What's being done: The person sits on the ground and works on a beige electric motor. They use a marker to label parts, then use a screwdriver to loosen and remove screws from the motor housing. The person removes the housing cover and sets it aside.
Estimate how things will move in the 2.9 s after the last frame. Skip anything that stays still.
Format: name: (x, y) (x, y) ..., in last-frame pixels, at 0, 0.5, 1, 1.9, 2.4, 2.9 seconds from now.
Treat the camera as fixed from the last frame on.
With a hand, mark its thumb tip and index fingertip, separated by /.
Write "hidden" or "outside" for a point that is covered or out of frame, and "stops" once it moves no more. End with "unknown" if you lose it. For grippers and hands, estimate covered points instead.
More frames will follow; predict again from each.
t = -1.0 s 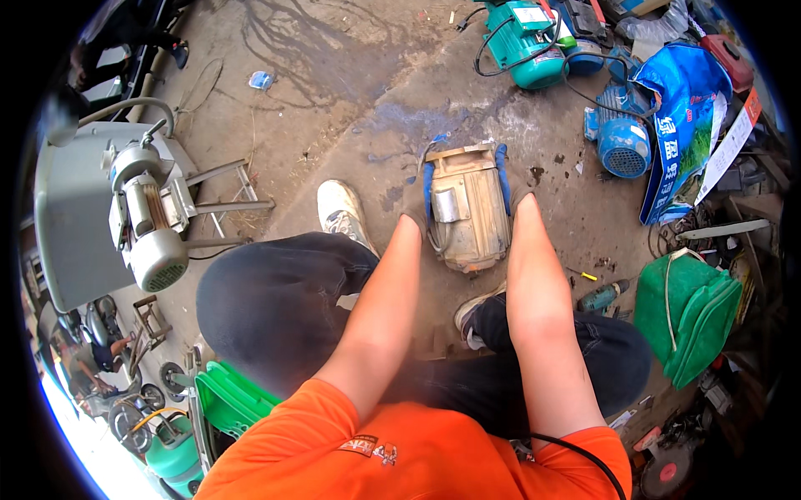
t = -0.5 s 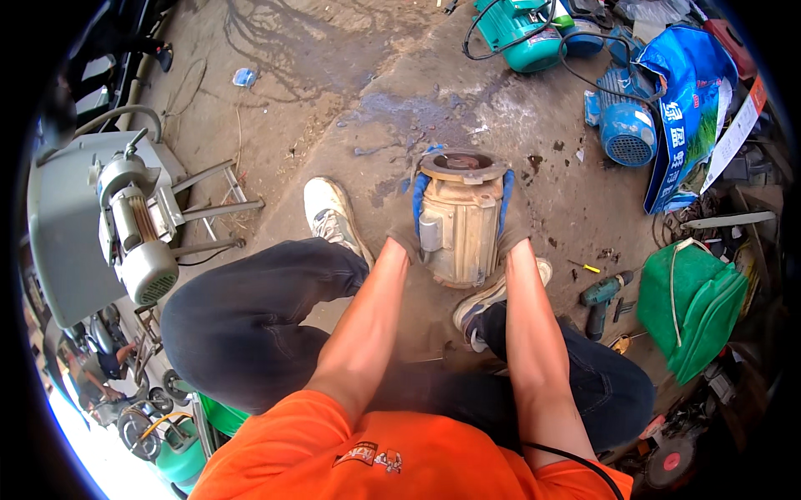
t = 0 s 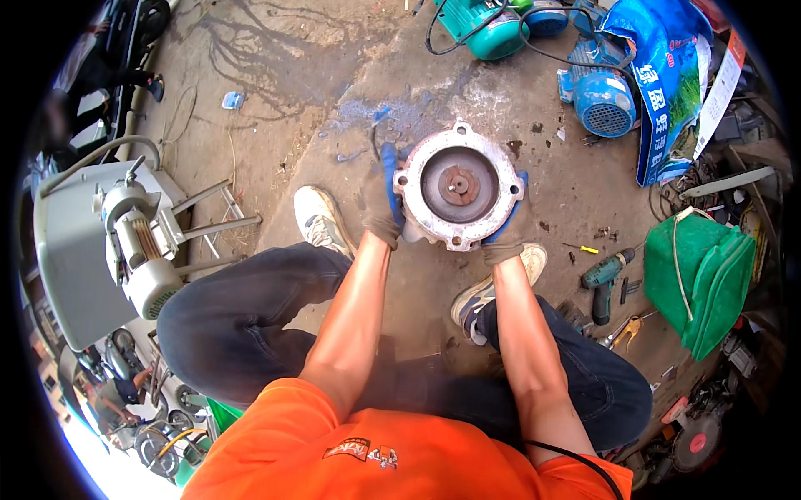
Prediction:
beige electric motor housing: (451, 210) (436, 237) (424, 241) stops
round flanged motor end cover with shaft: (458, 186) (443, 208) (457, 190) (474, 192) (472, 198) (563, 234)
left hand: (382, 154)/(405, 148) (389, 164)/(402, 162) (359, 164)/(369, 173) (438, 175)/(418, 180) (434, 167)/(412, 181) (433, 323)/(465, 172)
right hand: (516, 178)/(497, 165) (505, 184)/(494, 178) (542, 165)/(559, 159) (490, 180)/(508, 179) (506, 210)/(505, 188) (640, 224)/(643, 158)

